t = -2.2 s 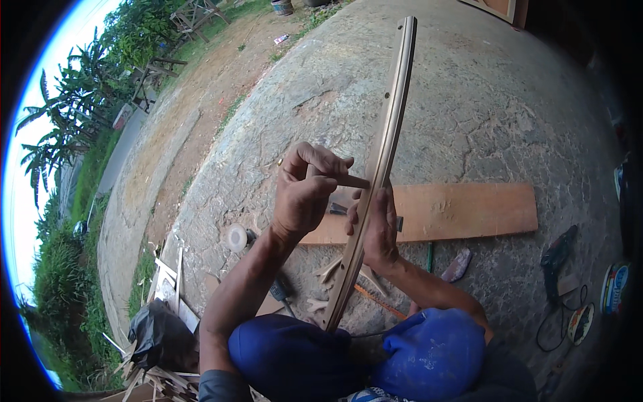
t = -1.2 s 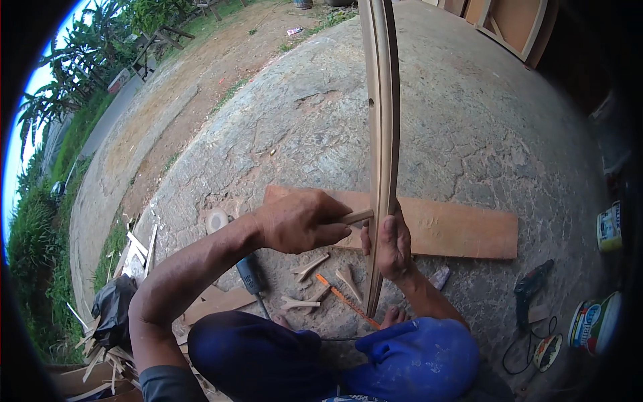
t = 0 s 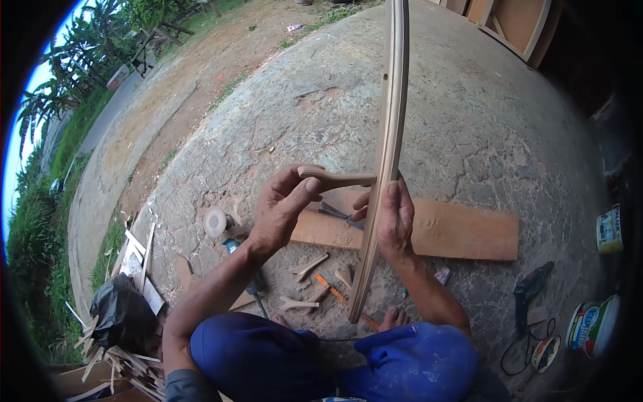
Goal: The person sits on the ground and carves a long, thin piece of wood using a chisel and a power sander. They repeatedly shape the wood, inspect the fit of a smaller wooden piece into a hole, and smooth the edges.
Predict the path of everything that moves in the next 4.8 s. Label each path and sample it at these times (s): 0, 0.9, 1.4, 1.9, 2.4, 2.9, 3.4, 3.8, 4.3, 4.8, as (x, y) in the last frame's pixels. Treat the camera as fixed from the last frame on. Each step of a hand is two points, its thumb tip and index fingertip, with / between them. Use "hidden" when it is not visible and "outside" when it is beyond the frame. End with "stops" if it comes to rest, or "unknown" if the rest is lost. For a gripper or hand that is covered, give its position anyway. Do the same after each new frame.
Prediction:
long wooden rail with holes: (387, 176) (328, 199) (310, 223) (347, 238) (335, 234) (331, 231) (299, 228) (299, 227) (311, 205) (274, 81)
Y-shaped wooden peg: (337, 180) hidden hidden hidden hidden hidden hidden hidden (302, 227) (243, 49)
left hand: (320, 184)/(326, 169) (331, 216)/(336, 205) (291, 209)/(306, 207) (268, 212)/(286, 208) (267, 206)/(283, 207) (284, 213)/(296, 209) (294, 219)/(308, 214) (293, 216)/(309, 217) (285, 193)/(303, 196) (256, 181)/(242, 149)
right hand: (395, 185)/(379, 166) (327, 214)/(330, 182) (311, 236)/(309, 208) (376, 305)/(376, 292) (462, 342)/(464, 337) (386, 245)/(384, 272) (283, 189)/(296, 212) (282, 196)/(294, 218) (328, 226)/(316, 191) (267, 73)/(264, 68)

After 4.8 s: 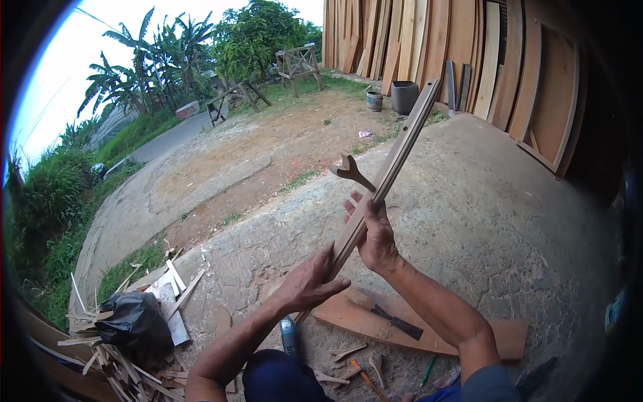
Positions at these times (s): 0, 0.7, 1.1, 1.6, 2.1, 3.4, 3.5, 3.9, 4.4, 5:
long wooden rail with holes: (370, 206) (369, 273) (346, 288) (345, 287) (343, 284) (357, 260) (357, 260) (350, 262) stops
Y-shaped wooden peg: (353, 173) (374, 242) (336, 259) (334, 258) (337, 258) hidden hidden (364, 224) (345, 236) (344, 235)
left hand: (341, 277)/(329, 248) (313, 300)/(310, 277) (340, 279)/(342, 259) (340, 269)/(341, 266) (332, 265)/(333, 255) (350, 271)/(356, 269) (350, 271)/(356, 270) (323, 250)/(339, 253) (317, 255)/(331, 259) (316, 255)/(331, 261)
right hand: (369, 201)/(362, 191) (398, 270)/(397, 260) (367, 293)/(367, 281) (361, 289)/(364, 282) (368, 286)/(369, 275) (360, 273)/(360, 281) (361, 274)/(360, 281) (359, 279)/(362, 254) (359, 283)/(361, 254) (357, 280)/(359, 258)

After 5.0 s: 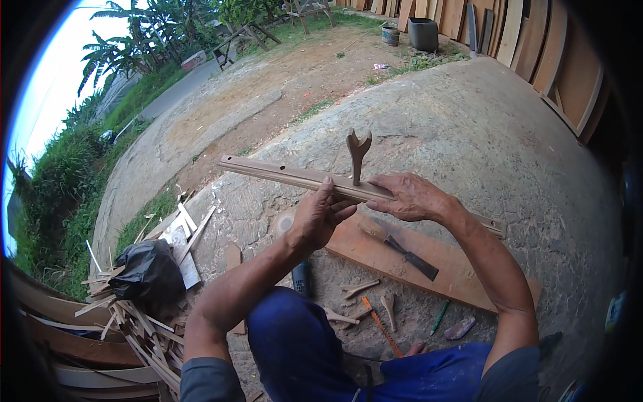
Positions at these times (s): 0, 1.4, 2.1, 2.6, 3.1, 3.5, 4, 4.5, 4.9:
long wooden rail with holes: (359, 190) (387, 199) (376, 208) (372, 206) (279, 189) (247, 259) stops
Y-shaped wooden peg: (357, 156) (390, 178) (377, 189) (372, 186) (269, 164) (234, 241) (233, 251) stops
left hand: (327, 178)/(343, 186) (339, 209)/(335, 201) (328, 217)/(324, 212) (331, 215)/(327, 205) (278, 202)/(268, 199) (250, 266)/(240, 262) (256, 275)/(246, 266) (359, 296)/(359, 284) (356, 287)/(355, 279)
right hand: (371, 206)/(374, 183) (417, 214)/(419, 195) (414, 216)/(418, 201) (409, 213)/(414, 199) (420, 195)/(416, 172) (455, 214)/(450, 193) (441, 223)/(432, 205) (399, 259)/(396, 250) (406, 255)/(408, 244)

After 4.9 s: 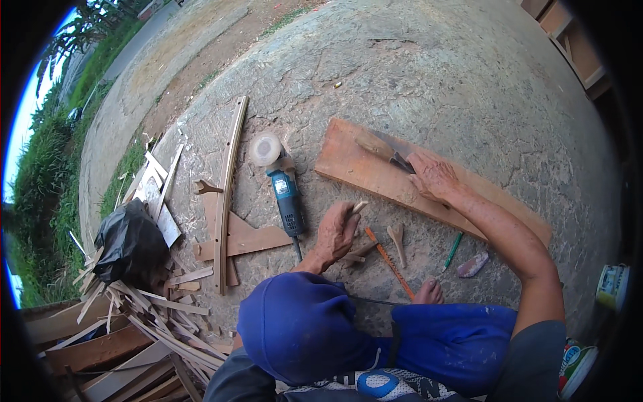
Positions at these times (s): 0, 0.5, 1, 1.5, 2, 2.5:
Y-shaped wooden peg: (356, 210) (350, 193) (353, 188) (350, 186) (362, 194) (362, 192)
wooden-handled chisel: (402, 164) (415, 162) (443, 160) (423, 184) (422, 231) (407, 232)
left hand: (356, 217)/(355, 207) (352, 203)/(351, 195) (353, 195)/(350, 190) (352, 184)/(351, 195) (366, 195)/(359, 198) (370, 194)/(366, 209)
right hand: (413, 177)/(415, 164) (419, 174)/(424, 164) (434, 162)/(431, 145) (418, 182)/(416, 167) (409, 218)/(408, 199) (395, 206)/(396, 212)

